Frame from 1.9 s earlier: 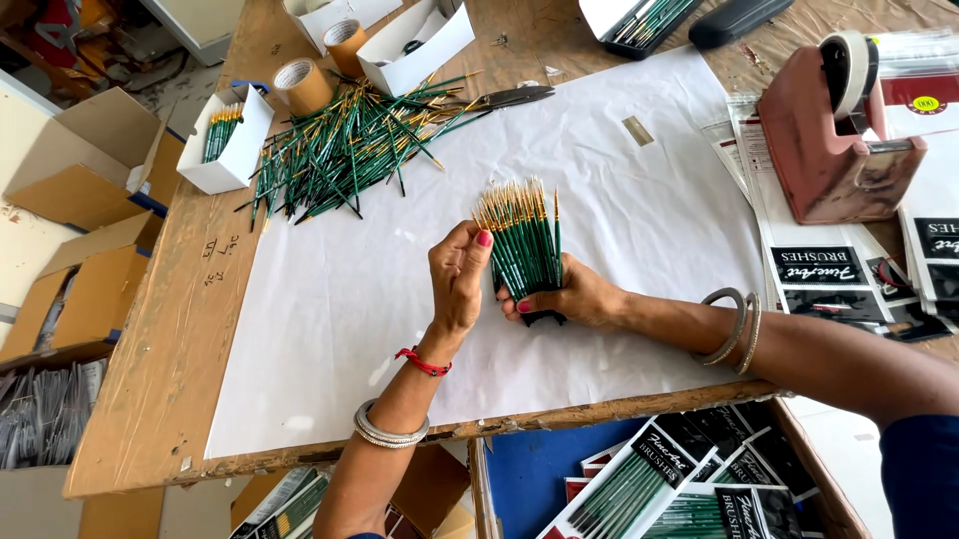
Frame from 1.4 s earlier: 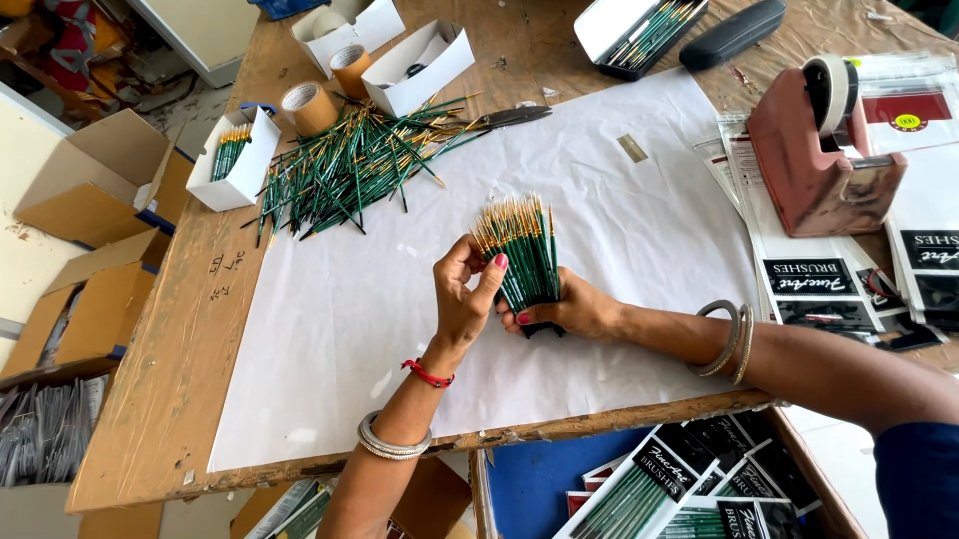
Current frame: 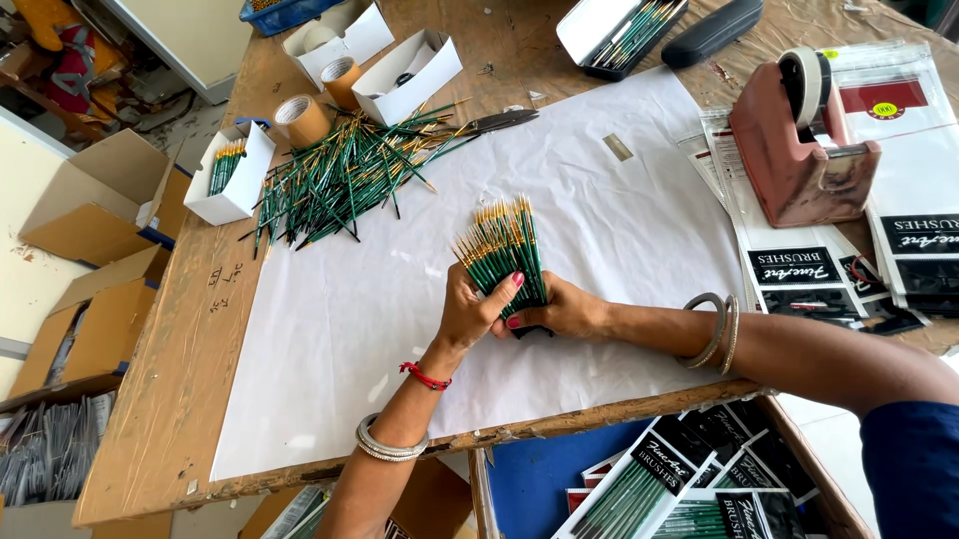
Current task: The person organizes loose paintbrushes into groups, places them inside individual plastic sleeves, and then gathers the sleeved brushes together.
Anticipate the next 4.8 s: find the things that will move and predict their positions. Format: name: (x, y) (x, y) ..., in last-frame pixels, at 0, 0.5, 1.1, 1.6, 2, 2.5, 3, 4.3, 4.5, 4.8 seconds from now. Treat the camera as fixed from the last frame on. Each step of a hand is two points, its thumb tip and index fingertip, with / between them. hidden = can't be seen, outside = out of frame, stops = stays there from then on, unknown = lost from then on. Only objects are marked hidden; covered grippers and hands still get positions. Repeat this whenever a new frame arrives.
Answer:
bunch of green paintbrushes: (505, 265) (508, 260) (515, 260) (525, 249) (556, 155) (600, 103) (633, 109) (576, 375) stops
aligned bundle of green paintbrushes: hidden hidden hidden (506, 258) (477, 260) stops
single green paintbrush: hidden (404, 245) (458, 217) (457, 236) (474, 238) (533, 314) (528, 340) (524, 404) stops
small metal blade: (617, 147) (617, 147) (617, 147) (617, 147) (617, 147) (617, 147) (537, 168) (509, 408) (504, 413) (503, 416)
left hand: (515, 277)/(519, 279) (393, 212)/(401, 205) (450, 229)/(452, 222) (460, 236)/(456, 219) (475, 240)/(476, 226) (512, 335)/(525, 313) (508, 366)/(512, 347) (524, 425)/(519, 412) stops
right hand: (508, 322)/(498, 321) (515, 319)/(498, 312) (517, 311)/(499, 302) (516, 296)/(502, 288) (547, 191)/(563, 214) (592, 153)/(620, 138) (608, 148)/(632, 134) (552, 395)/(550, 380) stops

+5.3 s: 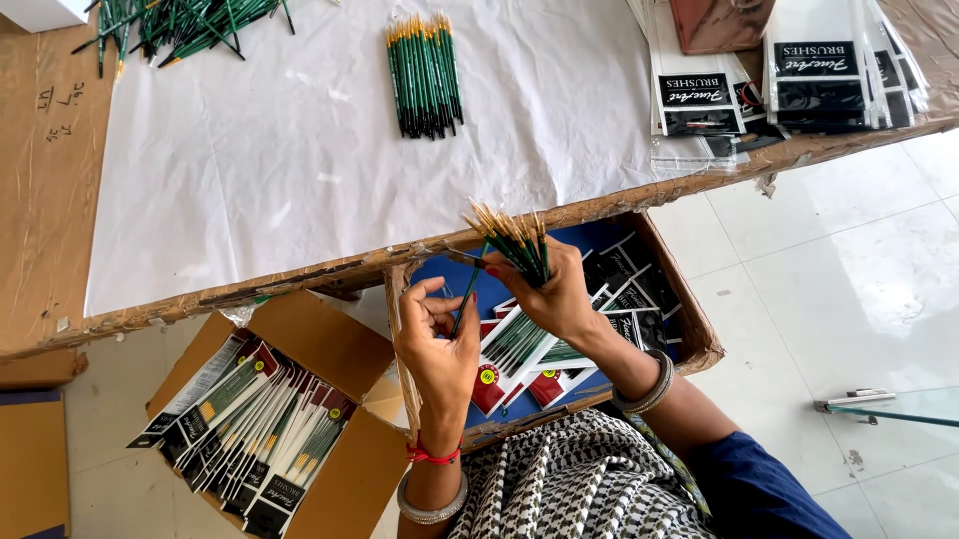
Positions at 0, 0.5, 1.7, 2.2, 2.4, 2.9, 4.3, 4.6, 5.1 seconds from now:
bunch of green paintbrushes: (520, 249) (516, 248) (582, 213) (516, 244) (500, 241) (496, 234) (476, 177) (531, 87) (452, 136)
single green paintbrush: (470, 283) (470, 284) (460, 269) (457, 269) (456, 275) (456, 278) (470, 241) hidden hidden
small metal blade: (468, 259) (462, 261) (502, 237) (458, 260) (448, 260) (447, 251) (559, 80) stops
left hand: (472, 300)/(443, 284) (473, 302)/(441, 282) (450, 301)/(447, 297) (449, 303)/(446, 297) (449, 303)/(447, 297) (449, 304)/(448, 297) (464, 276)/(457, 274) (429, 198)/(420, 181) (483, 178)/(477, 173)
right hand: (493, 270)/(491, 258) (490, 268)/(488, 254) (524, 250)/(520, 239) (483, 265)/(481, 253) (475, 264)/(474, 252) (475, 257)/(471, 244) (472, 235)/(470, 236) (489, 131)/(482, 141) (455, 201)/(450, 197)

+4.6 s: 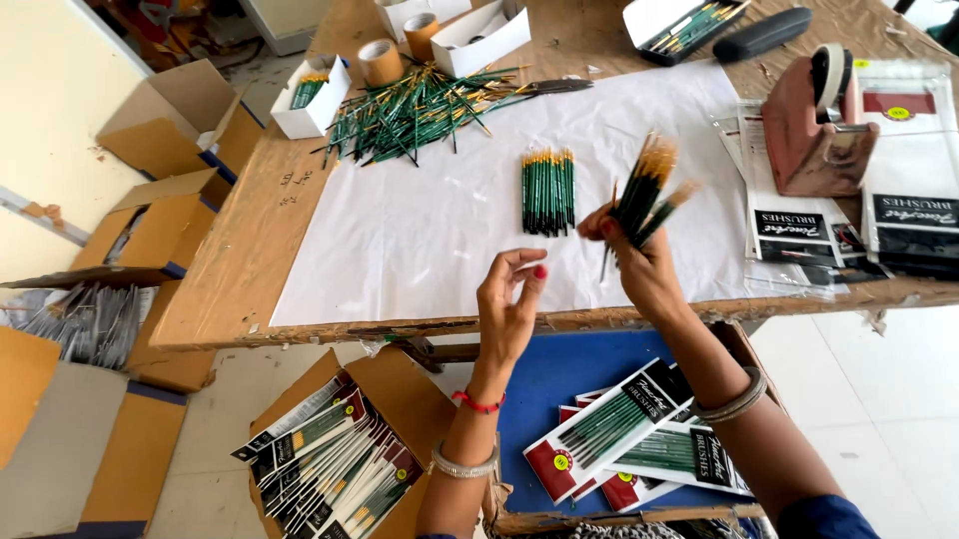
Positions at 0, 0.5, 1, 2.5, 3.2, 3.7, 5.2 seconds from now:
bunch of green paintbrushes: (643, 198) (569, 227) (567, 238) (577, 237) (575, 245) (663, 132) (582, 328)
single green paintbrush: hidden hidden hidden hidden (553, 227) (528, 319) (546, 358)
small metal blade: (665, 195) (665, 195) (665, 195) (665, 195) (665, 195) (672, 198) (547, 339)
left hand: (548, 269)/(541, 256) (591, 262)/(586, 258) (598, 273)/(601, 255) (556, 218)/(565, 209) (568, 205)/(568, 198) (495, 335)/(486, 328) (540, 386)/(532, 378)
right hand: (604, 226)/(596, 233) (561, 279)/(557, 275) (556, 292)/(556, 269) (563, 284)/(548, 271) (563, 288)/(548, 274) (648, 166)/(662, 177) (563, 353)/(561, 340)

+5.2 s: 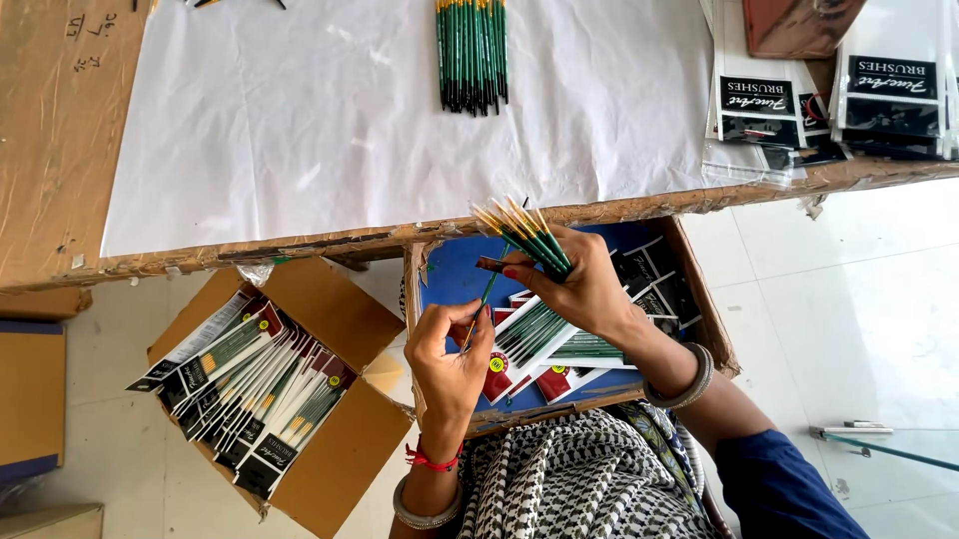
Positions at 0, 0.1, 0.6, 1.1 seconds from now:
bunch of green paintbrushes: (533, 244) (525, 249) (507, 252) (500, 254)
right hand: (511, 274)/(509, 259) (507, 276)/(503, 260) (500, 271)/(498, 256) (492, 278)/(493, 267)

